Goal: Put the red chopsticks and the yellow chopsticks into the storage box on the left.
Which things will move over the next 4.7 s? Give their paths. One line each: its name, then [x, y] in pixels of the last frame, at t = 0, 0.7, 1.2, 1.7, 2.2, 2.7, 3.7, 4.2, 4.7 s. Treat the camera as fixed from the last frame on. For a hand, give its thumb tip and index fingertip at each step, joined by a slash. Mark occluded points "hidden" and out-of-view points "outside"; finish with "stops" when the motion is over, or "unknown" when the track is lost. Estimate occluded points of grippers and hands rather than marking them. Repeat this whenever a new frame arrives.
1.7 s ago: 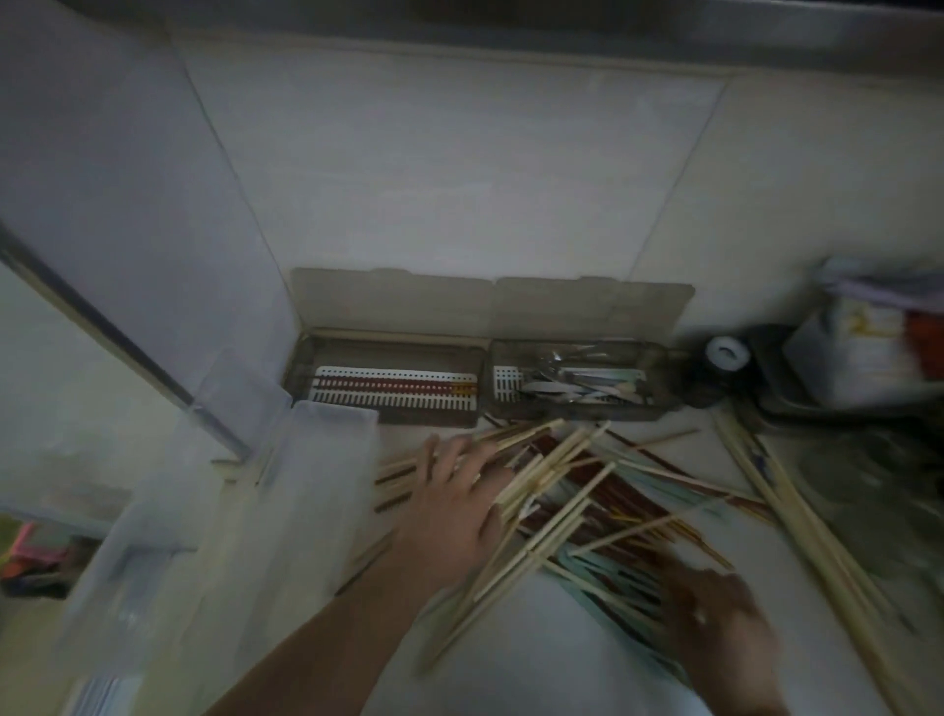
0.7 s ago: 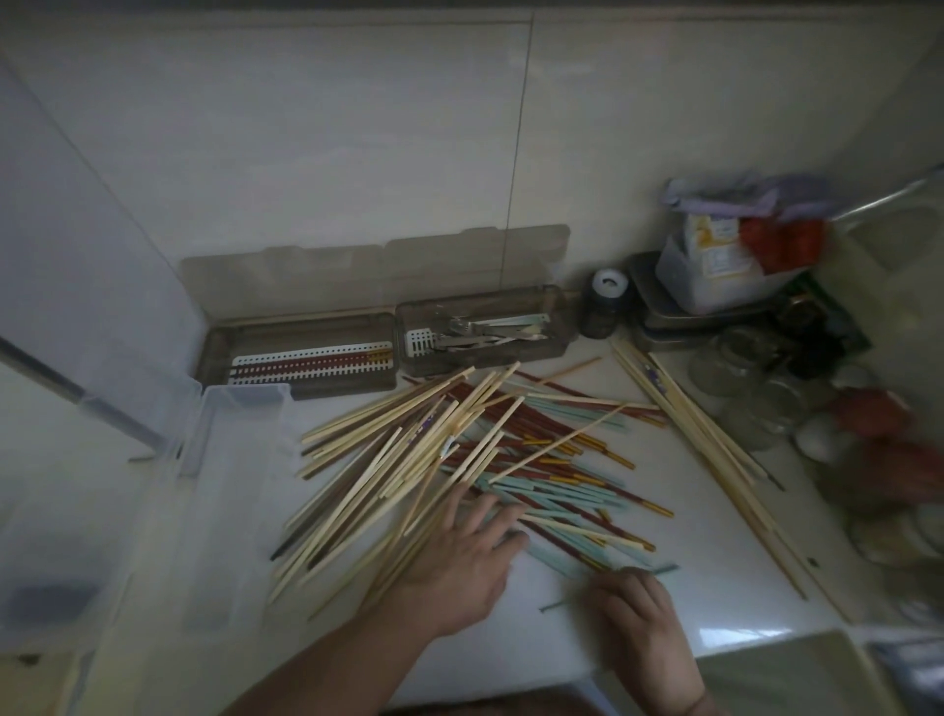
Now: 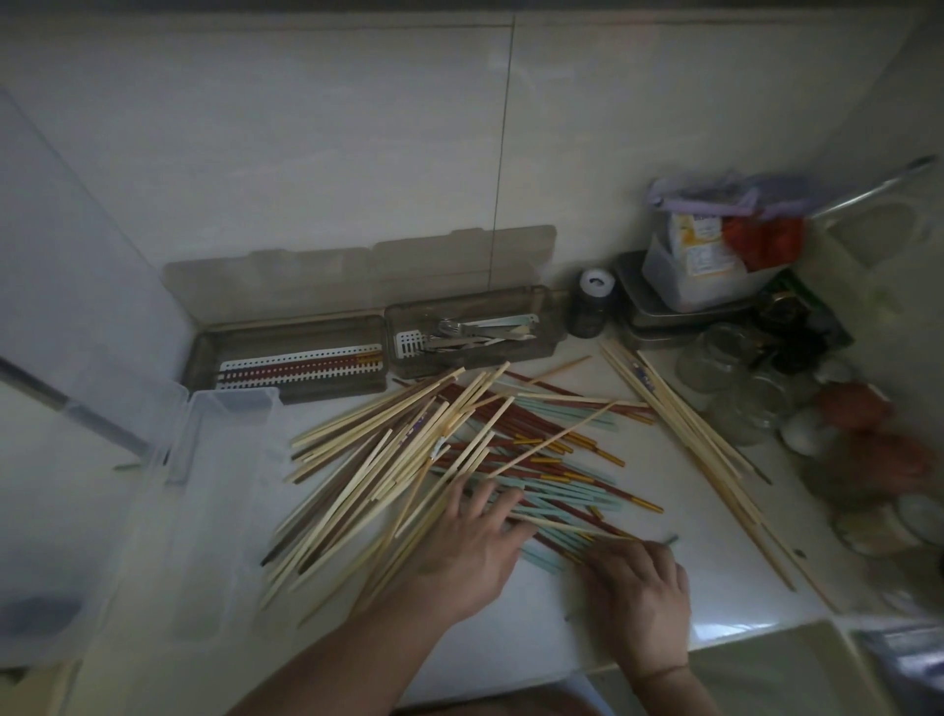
red chopstick with gold end: [568, 543] [604, 524] [458, 436] [305, 353] [293, 362] [290, 364] hidden hidden hidden
pale wooden chopstick: [565, 527] [565, 527] [565, 527] [565, 527] [565, 527] [565, 527] [565, 527] [558, 507] [615, 438]
left hand: [513, 544]/[524, 520] [521, 521]/[513, 512] [391, 411]/[390, 411] [300, 409]/[272, 376] [300, 412]/[271, 371] [299, 414]/[272, 370] [294, 428]/[272, 384] stops
right hand: [590, 568]/[595, 564] [676, 518]/[669, 525] [524, 470]/[511, 465] [365, 340]/[366, 339] [349, 345]/[345, 344] [340, 348]/[340, 349] [574, 528]/[573, 528] [604, 529]/[608, 524] [654, 491]/[656, 492]

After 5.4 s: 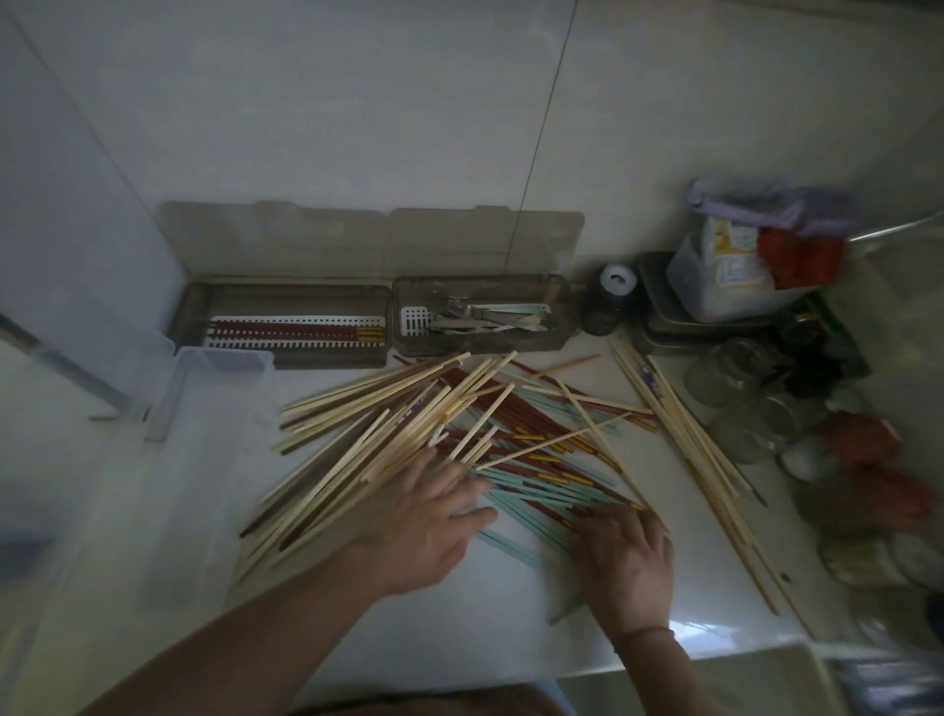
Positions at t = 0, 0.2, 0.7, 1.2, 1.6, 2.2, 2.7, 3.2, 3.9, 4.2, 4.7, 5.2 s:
red chopstick with gold end: [552, 515] [558, 521] [618, 532] [545, 375] [342, 308] [292, 320] [292, 320] hidden hidden hidden hidden hidden
red chopstick with gold end: hidden hidden hidden [578, 510] [578, 510] [578, 510] [578, 510] [603, 526] [657, 501] [626, 455] [411, 363] [335, 271]
left hand: [467, 539]/[490, 509] [470, 537]/[480, 502] [463, 521]/[469, 486] [456, 471]/[466, 452] [333, 382]/[342, 370] [314, 388]/[310, 357] [423, 440]/[436, 408] [500, 531]/[514, 487] [519, 505]/[530, 461] [529, 460]/[536, 443] [329, 346]/[341, 341] [269, 348]/[259, 326]
right hand: [579, 538]/[583, 537] [575, 546]/[583, 541] [668, 558]/[655, 552] [635, 380]/[622, 390] [420, 320]/[410, 312] [383, 318]/[373, 305] [614, 483]/[611, 464] [617, 546]/[620, 532] [762, 515]/[751, 502] [716, 459]/[700, 456] [467, 393]/[461, 398] [405, 287]/[413, 304]

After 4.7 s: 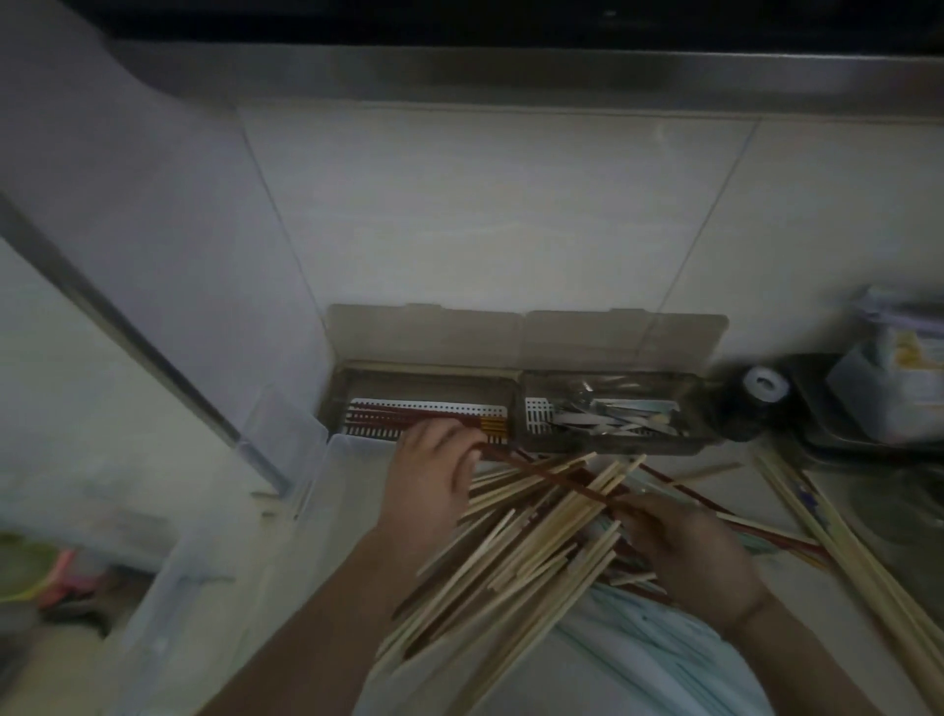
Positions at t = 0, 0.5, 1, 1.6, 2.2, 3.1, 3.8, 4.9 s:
red chopstick with gold end: [561, 480] [479, 374] [423, 418] [429, 416] hidden hidden hidden hidden
red chopstick with gold end: hidden hidden hidden hidden [679, 608] [740, 550] [425, 411] hidden
left hand: [474, 450]/[481, 443] [412, 442]/[401, 418] [408, 446]/[412, 450] [570, 576]/[582, 565] [604, 634]/[608, 583] [630, 555]/[631, 532] [432, 467]/[415, 428] [603, 590]/[615, 570]
right hand: [616, 515]/[607, 518] [543, 391]/[545, 403] [476, 422]/[475, 414] [707, 567]/[700, 563] [711, 624]/[701, 622] [839, 539]/[826, 531] [547, 411]/[544, 408] [740, 606]/[734, 607]

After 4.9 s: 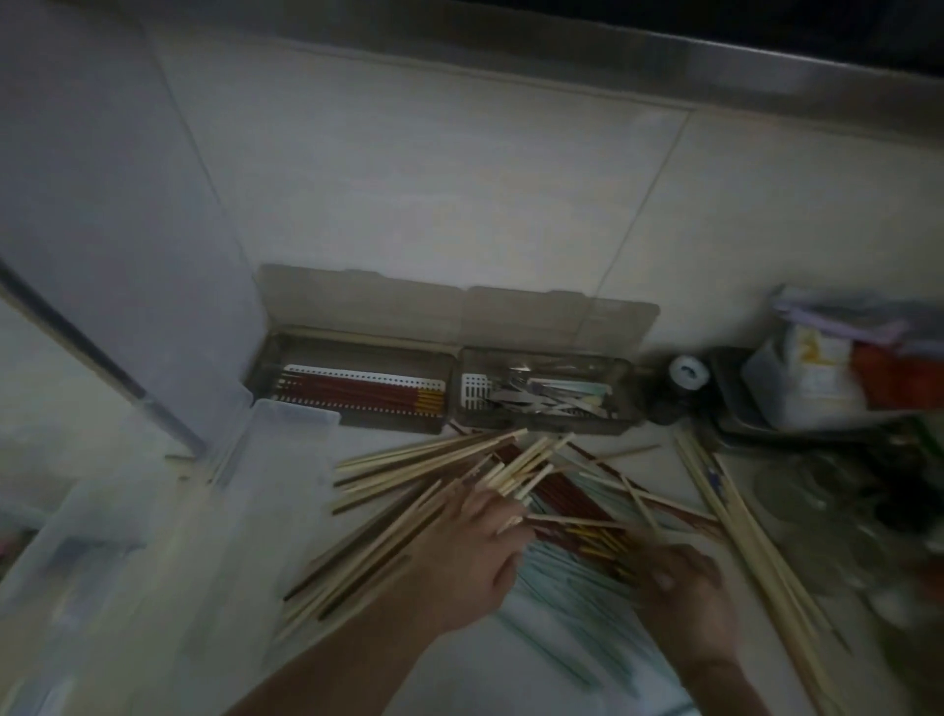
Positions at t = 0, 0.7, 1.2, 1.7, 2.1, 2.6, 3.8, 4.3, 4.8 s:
red chopstick with gold end: hidden [596, 552] [605, 553] [644, 521] [488, 391] [362, 386] [376, 388] hidden hidden
red chopstick with gold end: hidden hidden hidden hidden hidden hidden [606, 553] [666, 536] [524, 441]
left hand: [515, 557]/[529, 538] [545, 570]/[552, 545] [550, 561]/[553, 544] [545, 472]/[543, 475] [372, 428]/[360, 412] [375, 447]/[358, 424] [559, 550]/[568, 530] [626, 549]/[629, 537] [527, 481]/[533, 489]
right hand: [641, 573]/[636, 574] [634, 571]/[627, 574] [640, 578]/[633, 578] [727, 545]/[705, 516] [530, 407]/[524, 402] [431, 402]/[426, 402] [649, 586]/[644, 581] [725, 544]/[731, 531] [509, 455]/[494, 459]

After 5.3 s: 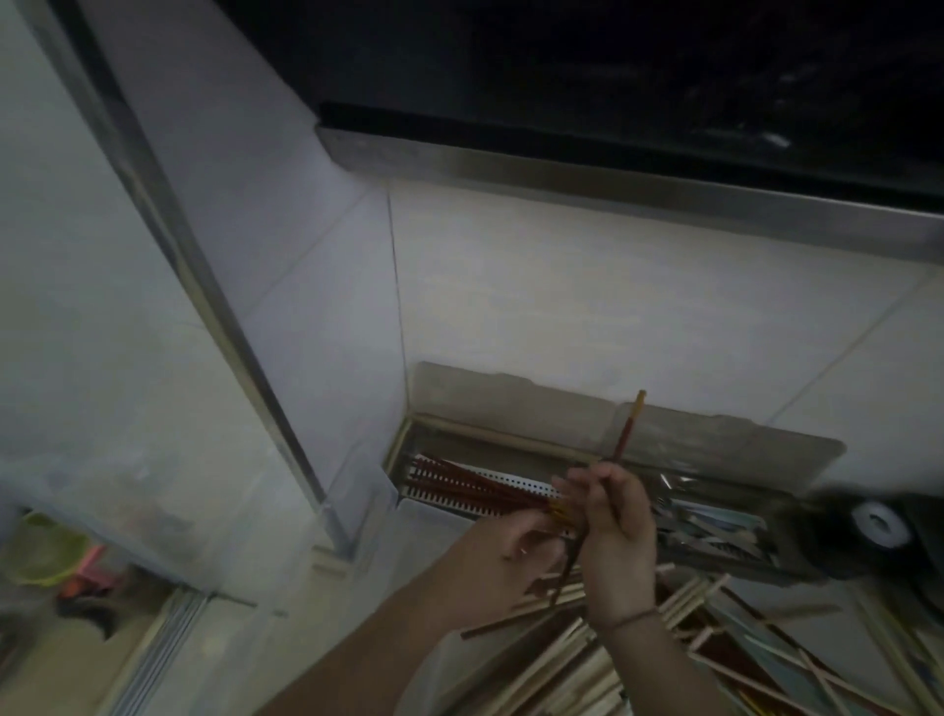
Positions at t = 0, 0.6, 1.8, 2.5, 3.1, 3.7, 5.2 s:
red chopstick with gold end: [597, 499] [511, 500] [501, 499] [501, 499] hidden hidden hidden
red chopstick with gold end: hidden hidden hidden outside [761, 512] [488, 490] hidden
left hand: [568, 538]/[575, 539] [502, 486]/[504, 495] [495, 546]/[483, 521] [487, 567]/[466, 509] [485, 567]/[466, 510] [486, 574]/[468, 514] [483, 571]/[468, 506]
right hand: [597, 485]/[584, 470] [608, 536]/[607, 509] [705, 659]/[705, 644] outside [837, 622]/[822, 624] [549, 518]/[551, 510] outside/[735, 715]

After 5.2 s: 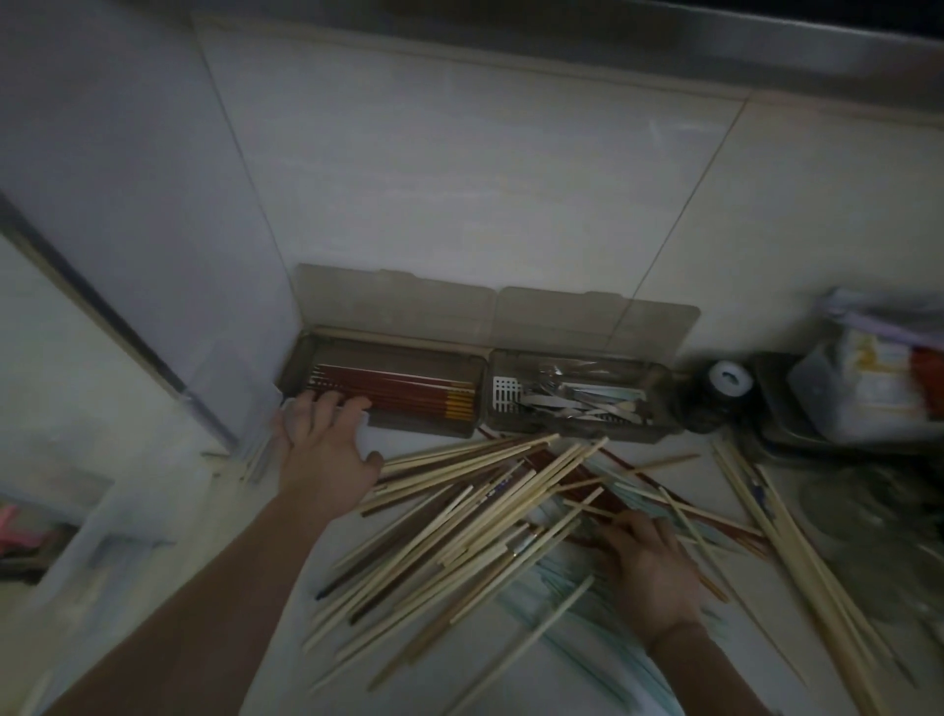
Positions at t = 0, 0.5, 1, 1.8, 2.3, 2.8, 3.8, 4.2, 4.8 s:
red chopstick with gold end: [593, 543] [619, 480] [654, 396] [389, 388] hidden hidden hidden hidden hidden
red chopstick with gold end: hidden hidden hidden hidden [611, 524] [617, 524] [454, 385] [403, 387] [399, 391]
left hand: [377, 455]/[363, 401] [392, 445]/[365, 400] [384, 483]/[351, 411] [374, 474]/[348, 405] [371, 469]/[349, 401] [370, 468]/[348, 401] [370, 466]/[346, 400] [370, 470]/[349, 402] [362, 468]/[347, 401]

